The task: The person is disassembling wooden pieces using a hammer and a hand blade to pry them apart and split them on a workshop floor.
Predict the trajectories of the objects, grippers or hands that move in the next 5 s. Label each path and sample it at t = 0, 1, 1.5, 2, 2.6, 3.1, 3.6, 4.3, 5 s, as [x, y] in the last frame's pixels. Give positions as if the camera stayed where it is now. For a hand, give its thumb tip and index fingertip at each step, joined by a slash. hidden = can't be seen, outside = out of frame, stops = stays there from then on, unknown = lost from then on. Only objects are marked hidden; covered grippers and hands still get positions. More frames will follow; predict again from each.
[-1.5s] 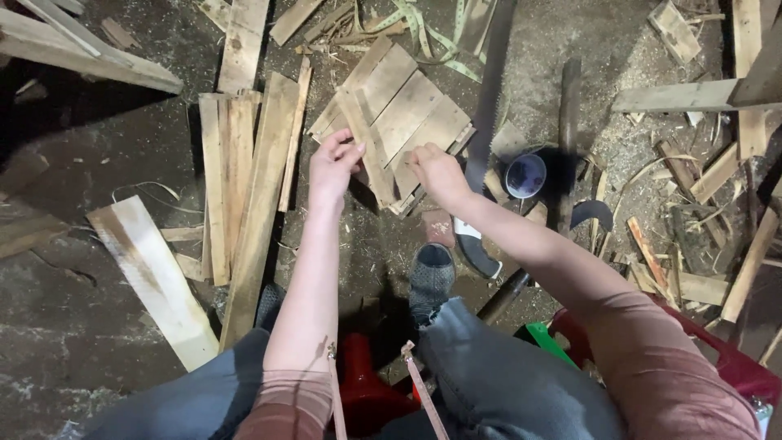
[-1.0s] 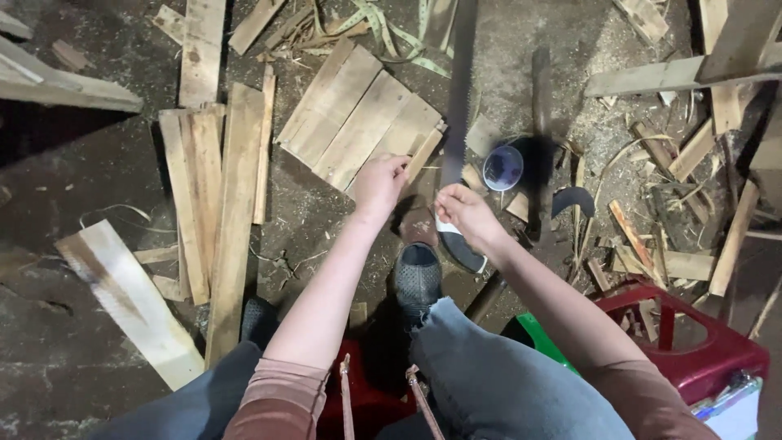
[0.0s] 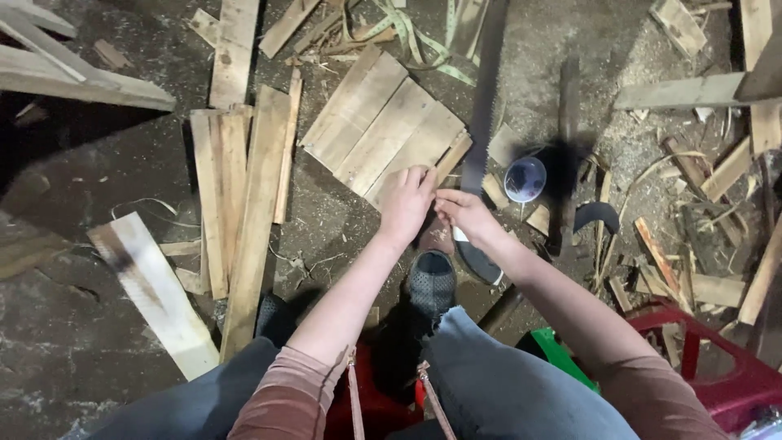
short thin wooden slat: [445, 165] [417, 170] [344, 137] [357, 139] [363, 128] [362, 137] [330, 155] [336, 161] [328, 121]
curved billhook blade with long handle: [535, 269] [535, 269] [535, 269] [535, 269] [535, 269] [545, 283] [564, 290] [589, 361] [439, 211]
long-handled hammer: [566, 153] [566, 153] [566, 153] [566, 153] [566, 153] [567, 171] [587, 182] [577, 175] [577, 175]
left hand: [432, 196]/[434, 172] [420, 185]/[407, 162] [356, 135]/[344, 129] [365, 129]/[358, 121] [334, 115]/[325, 116] [338, 121]/[324, 115] [301, 137]/[304, 153] [297, 149]/[317, 173] [302, 156]/[290, 150]
right hand: [438, 203]/[435, 194] [445, 197]/[434, 200] [441, 230]/[434, 224] [515, 190]/[517, 184] [529, 285]/[542, 293] [517, 294]/[534, 294] [531, 300]/[541, 298] [577, 353]/[569, 344] [445, 230]/[460, 231]

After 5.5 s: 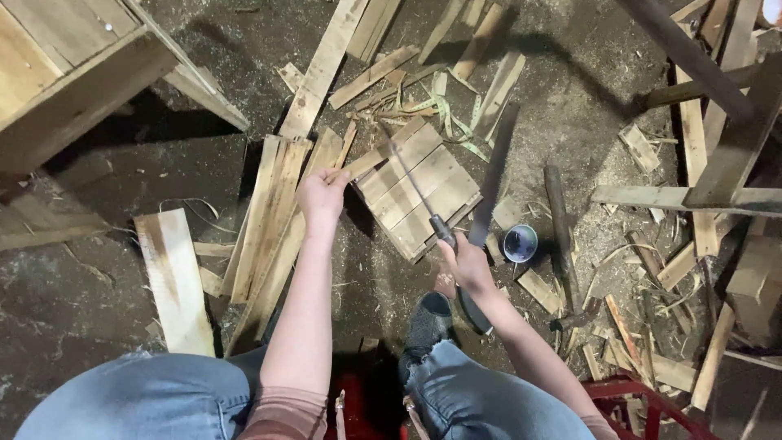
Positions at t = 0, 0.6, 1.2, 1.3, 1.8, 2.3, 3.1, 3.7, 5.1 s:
short thin wooden slat: [376, 153] [368, 167] [367, 177] [366, 177] [366, 180] [365, 183] [365, 184] [380, 183] [365, 189]
curved billhook blade with long handle: [437, 224] [448, 223] [442, 225] [443, 222] [444, 223] [446, 225] [438, 233] [460, 236] [447, 238]
left hand: [350, 174]/[341, 175] [355, 198]/[337, 186] [358, 198]/[346, 187] [357, 198]/[345, 188] [357, 201]/[345, 191] [355, 206]/[343, 197] [354, 207]/[342, 196] [358, 203]/[353, 222] [359, 200]/[349, 207]
right hand: [435, 243]/[449, 242] [437, 260]/[444, 264] [444, 247]/[438, 250] [446, 240]/[440, 251] [445, 240]/[441, 252] [448, 245]/[442, 251] [435, 244]/[436, 258] [457, 260]/[452, 272] [441, 255]/[440, 269]

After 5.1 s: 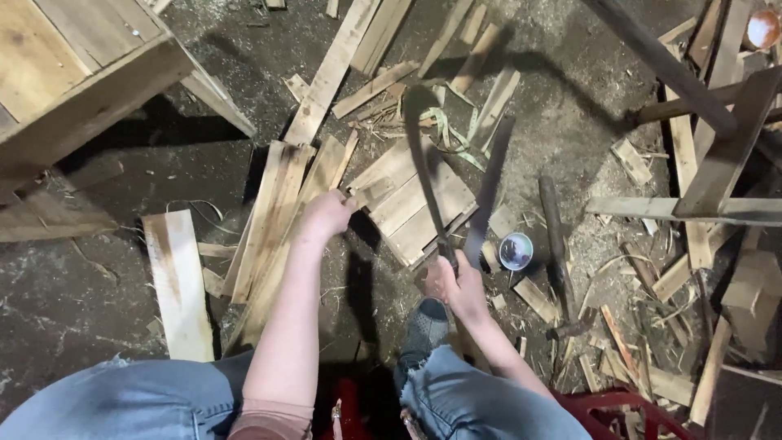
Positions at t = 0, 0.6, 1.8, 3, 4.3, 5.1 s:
short thin wooden slat: [365, 194] [368, 193] [389, 190] [447, 234] [453, 188] [399, 175]
curved billhook blade with long handle: [444, 242] [435, 244] [508, 244] [541, 298] [529, 265] [458, 229]
left hand: [359, 205]/[350, 212] [360, 206]/[356, 208] [368, 201]/[367, 199] [435, 245]/[433, 241] [456, 213]/[451, 205] [407, 186]/[403, 182]
right hand: [438, 260]/[437, 274] [435, 261]/[434, 276] [498, 250]/[507, 259] [529, 304]/[524, 309] [511, 284]/[510, 274] [459, 246]/[456, 230]

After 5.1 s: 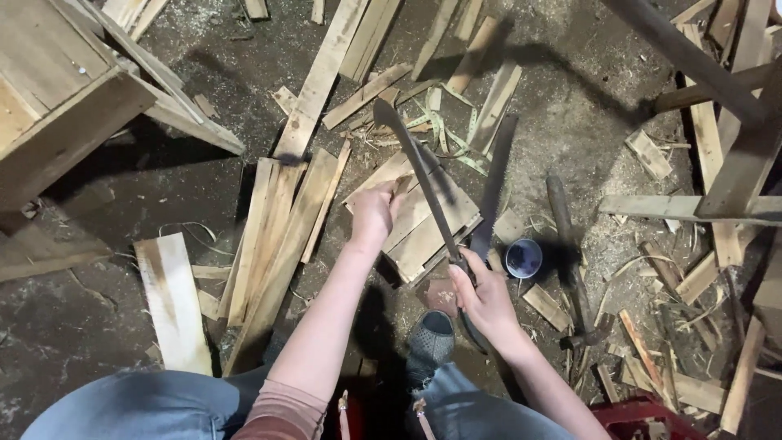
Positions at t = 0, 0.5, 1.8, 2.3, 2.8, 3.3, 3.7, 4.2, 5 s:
short thin wooden slat: [393, 188] [396, 185] [400, 185] [400, 188] [373, 212] [385, 174] stops
curved billhook blade with long handle: [452, 251] [453, 250] [452, 252] [446, 249] [452, 243] [441, 245] [438, 249] [429, 253] [433, 254]
left hand: [403, 199]/[399, 195] [403, 203]/[412, 174] [406, 191]/[397, 193] [406, 198]/[399, 198] [369, 207]/[363, 203] [385, 173]/[365, 149] [388, 175]/[387, 172] [374, 178]/[372, 178] [389, 189]/[380, 179]
right hand: [453, 270]/[451, 252] [455, 268]/[448, 254] [450, 273]/[446, 256] [444, 270]/[442, 256] [450, 266]/[450, 255] [434, 263]/[438, 250] [443, 260]/[430, 268] [426, 272]/[429, 272] [428, 274]/[433, 276]

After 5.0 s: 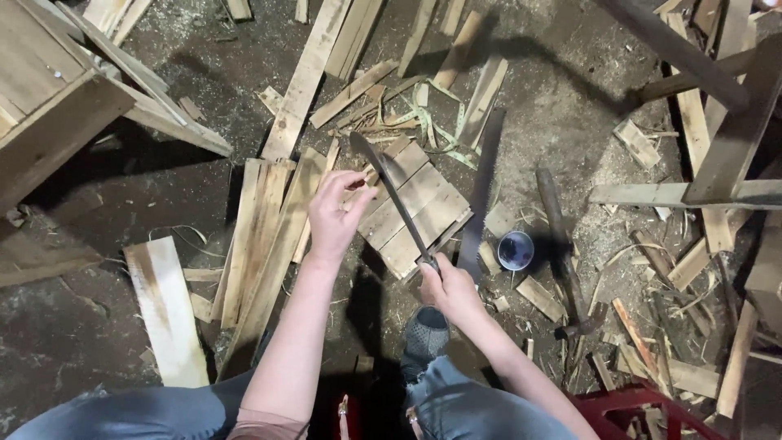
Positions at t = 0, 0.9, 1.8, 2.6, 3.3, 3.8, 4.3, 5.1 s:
curved billhook blade with long handle: [423, 249] [429, 251] [424, 251] [441, 244] [425, 241] stops
left hand: [375, 187]/[366, 177] [370, 187]/[368, 183] [366, 188]/[361, 182] [372, 175]/[362, 172] [371, 171]/[363, 168] [383, 175]/[378, 172] stops
right hand: [418, 270]/[423, 272] [424, 269]/[435, 263] [421, 269]/[431, 265] [436, 259]/[437, 252] [422, 249]/[427, 260] [423, 250]/[424, 261] [430, 251]/[433, 264] [424, 248]/[426, 262]

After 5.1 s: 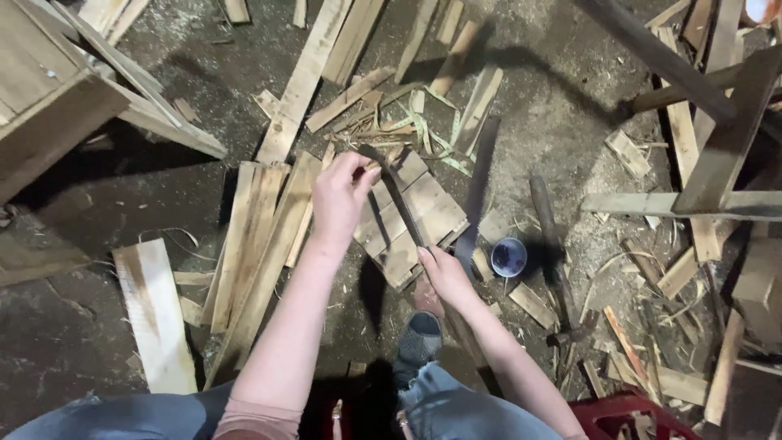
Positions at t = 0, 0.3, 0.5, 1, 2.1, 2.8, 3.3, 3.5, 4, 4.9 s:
short thin wooden slat: [376, 164] [369, 168] [370, 166] [372, 168] [366, 161] [364, 158] [392, 215] [422, 211] [447, 265] [455, 366]
curved billhook blade with long handle: [420, 243] [426, 247] [420, 248] [424, 248] [435, 248] [480, 250] [460, 284] [450, 296] [532, 318] outside
left hand: [380, 173]/[372, 168] [377, 166]/[365, 160] [374, 169]/[363, 164] [378, 169]/[368, 161] [364, 161]/[355, 150] [321, 138]/[312, 135] [396, 186]/[404, 194] [421, 174]/[425, 208] [461, 232]/[487, 241] [511, 352]/[507, 341]
right hand: [421, 251]/[423, 265] [416, 260]/[425, 261] [419, 258]/[419, 267] [423, 259]/[423, 266] [431, 263]/[442, 269] [480, 267]/[468, 280] [461, 308]/[462, 288] [448, 311]/[457, 290] [516, 320]/[537, 318] [538, 359]/[538, 337]

